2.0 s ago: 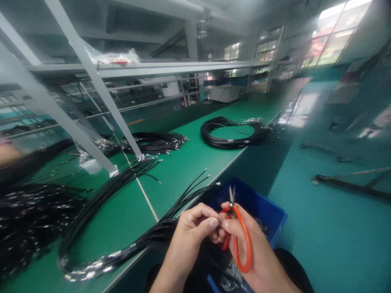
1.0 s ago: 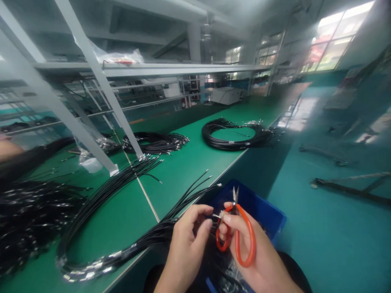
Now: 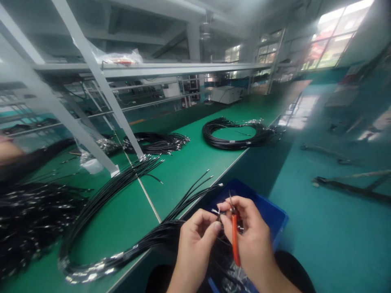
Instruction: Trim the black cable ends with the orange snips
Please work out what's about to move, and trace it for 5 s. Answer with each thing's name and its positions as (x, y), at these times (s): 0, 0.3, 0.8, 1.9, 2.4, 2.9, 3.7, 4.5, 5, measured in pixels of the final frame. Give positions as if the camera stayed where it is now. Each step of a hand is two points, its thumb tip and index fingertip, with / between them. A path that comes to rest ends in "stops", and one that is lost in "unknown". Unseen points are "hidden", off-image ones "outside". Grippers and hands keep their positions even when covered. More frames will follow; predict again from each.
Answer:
orange snips: (235, 228) (231, 230) (236, 243) (239, 242) (244, 243) (241, 224) (246, 227) (283, 219) (273, 216)
black cable: (218, 216) (219, 217) (211, 209) (218, 211) (221, 209) (223, 216) (210, 210) (234, 227) hidden
left hand: (222, 221)/(220, 228) (221, 221)/(219, 227) (214, 213)/(214, 214) (219, 214)/(221, 216) (221, 213)/(221, 215) (223, 219)/(224, 227) (213, 212)/(213, 218) (228, 227)/(229, 227) (187, 197)/(189, 195)
right hand: (224, 214)/(229, 205) (225, 219)/(226, 209) (218, 249)/(219, 243) (223, 237)/(224, 239) (229, 240)/(233, 227) (226, 210)/(231, 204) (230, 215)/(234, 206) (262, 205)/(267, 196) (254, 204)/(258, 195)

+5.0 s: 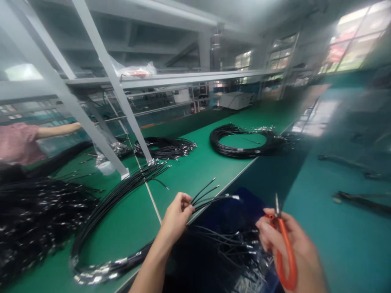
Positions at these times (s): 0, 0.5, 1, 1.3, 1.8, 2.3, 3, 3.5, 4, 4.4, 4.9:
orange snips: (282, 238) (276, 247) (261, 246) (258, 243) (249, 244) (245, 241) (249, 237) (244, 242) (236, 254) (237, 257) (238, 257)
black cable: (205, 203) (243, 233) (237, 238) (236, 239) (229, 234) (220, 230) (225, 228) (224, 226) (215, 220) (218, 220) (222, 222)
left hand: (191, 206)/(194, 204) (240, 234)/(245, 239) (239, 241)/(235, 245) (240, 242)/(234, 248) (229, 232)/(229, 239) (214, 226)/(218, 226) (225, 234)/(226, 239) (226, 231)/(223, 236) (217, 225)/(215, 228) (221, 226)/(219, 227) (223, 227)/(222, 227)
right hand: (261, 222)/(266, 212) (255, 229)/(261, 219) (242, 230)/(250, 219) (239, 230)/(246, 220) (231, 230)/(235, 221) (233, 227)/(236, 220) (230, 220)/(237, 211) (233, 226)/(239, 214) (232, 243)/(230, 230) (220, 256)/(220, 254) (219, 252)/(222, 248)

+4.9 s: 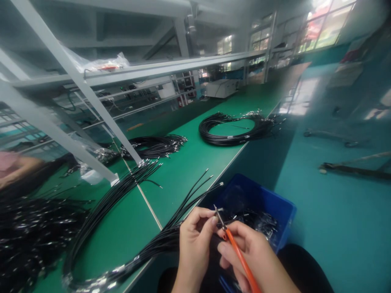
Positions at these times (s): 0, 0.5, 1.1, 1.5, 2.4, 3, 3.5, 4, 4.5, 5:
orange snips: (234, 244) (237, 246) (246, 243) (251, 227) (246, 229) (249, 249) (248, 245) (245, 242) (265, 230) (269, 222)
black cable: (216, 213) (216, 214) (221, 212) (228, 219) (226, 220) (217, 219) (216, 219) (217, 219) (242, 252) hidden
black cable: (201, 177) (201, 177) (201, 177) (201, 177) (201, 177) (201, 177) (201, 177) (201, 177) (201, 177) (182, 176)
left hand: (217, 218)/(216, 218) (218, 218)/(218, 219) (219, 217)/(224, 216) (224, 223)/(228, 228) (223, 224)/(226, 233) (219, 223)/(217, 228) (218, 222)/(216, 229) (218, 224)/(215, 230) (241, 254)/(239, 252) (173, 202)/(175, 205)
right hand: (215, 244)/(218, 239) (219, 246)/(221, 245) (229, 244)/(233, 232) (231, 215)/(238, 204) (226, 219)/(236, 207) (242, 243)/(230, 247) (235, 239)/(227, 242) (230, 253)/(228, 247) (253, 223)/(247, 213) (252, 213)/(247, 205)

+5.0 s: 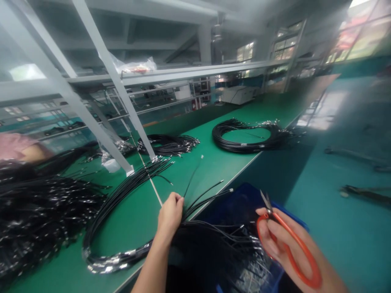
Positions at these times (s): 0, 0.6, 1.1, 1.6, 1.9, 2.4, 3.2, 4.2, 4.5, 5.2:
orange snips: (282, 233) (288, 237) (281, 238) (264, 238) (262, 238) (260, 240) (252, 238) (258, 229) (257, 233) (257, 234)
black cable: (193, 175) (252, 222) (250, 231) (242, 230) (242, 228) (238, 228) (223, 230) (233, 225) stops
left hand: (183, 199)/(185, 202) (247, 228)/(253, 228) (250, 239)/(259, 240) (246, 234)/(243, 237) (241, 226)/(245, 234) (240, 225)/(239, 231) (218, 222)/(224, 227) (235, 233)/(234, 238) (235, 233)/(234, 241) (236, 235)/(234, 242)
right hand: (264, 221)/(259, 212) (266, 220)/(272, 209) (260, 221)/(267, 211) (249, 224)/(251, 217) (245, 226)/(250, 217) (245, 228)/(245, 218) (241, 226)/(243, 218) (237, 216)/(246, 206) (237, 220)/(245, 211) (235, 220)/(243, 210)

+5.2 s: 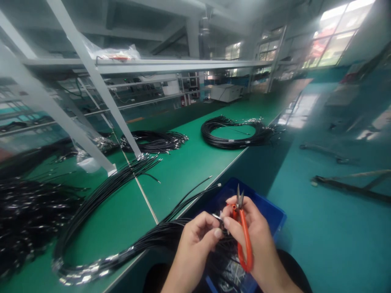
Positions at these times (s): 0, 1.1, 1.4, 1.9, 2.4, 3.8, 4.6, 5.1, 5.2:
orange snips: (243, 226) (241, 233) (233, 232) (238, 248) (235, 246) (241, 253) (248, 228) (235, 224) (233, 224)
black cable: (221, 221) (222, 221) (222, 220) (212, 212) (218, 213) (223, 211) (223, 217) (221, 220) (221, 220)
left hand: (222, 229)/(221, 236) (224, 226)/(222, 234) (224, 226)/(222, 234) (214, 216)/(215, 219) (217, 219)/(220, 221) (220, 216)/(224, 216) (221, 220)/(225, 227) (223, 225)/(224, 236) (223, 222)/(225, 232)
right hand: (222, 214)/(229, 204) (228, 220)/(231, 210) (227, 222)/(226, 213) (219, 253)/(219, 246) (218, 245)/(221, 239) (224, 256)/(229, 249) (230, 216)/(237, 205) (220, 216)/(225, 205) (223, 217)/(225, 207)

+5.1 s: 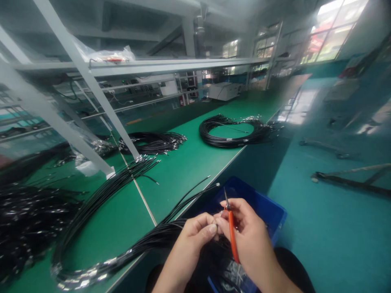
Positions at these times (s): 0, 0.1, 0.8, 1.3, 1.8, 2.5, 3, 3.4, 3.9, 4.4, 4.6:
orange snips: (232, 225) (229, 225) (236, 247) (235, 246) (232, 258) (232, 227) (234, 231) (231, 232) (225, 247) (235, 249) (234, 247)
black cable: (217, 221) (218, 221) (204, 220) (206, 222) (207, 219) (215, 223) (215, 223) (216, 224) (211, 218) (205, 221) (205, 223)
left hand: (220, 226)/(221, 238) (219, 223)/(222, 233) (204, 223)/(205, 231) (208, 226)/(210, 235) (206, 223)/(208, 231) (218, 227)/(214, 235) (216, 225)/(212, 236) (216, 227)/(214, 237) (209, 222)/(211, 231) (202, 225)/(205, 234) (202, 227)/(205, 236)
right hand: (216, 217)/(221, 206) (219, 218)/(221, 207) (232, 260)/(221, 251) (224, 254)/(216, 245) (224, 278)/(218, 260) (214, 216)/(223, 204) (217, 217)/(226, 207) (220, 218)/(223, 209) (219, 233)/(218, 219) (230, 268)/(217, 254) (227, 263)/(215, 248)

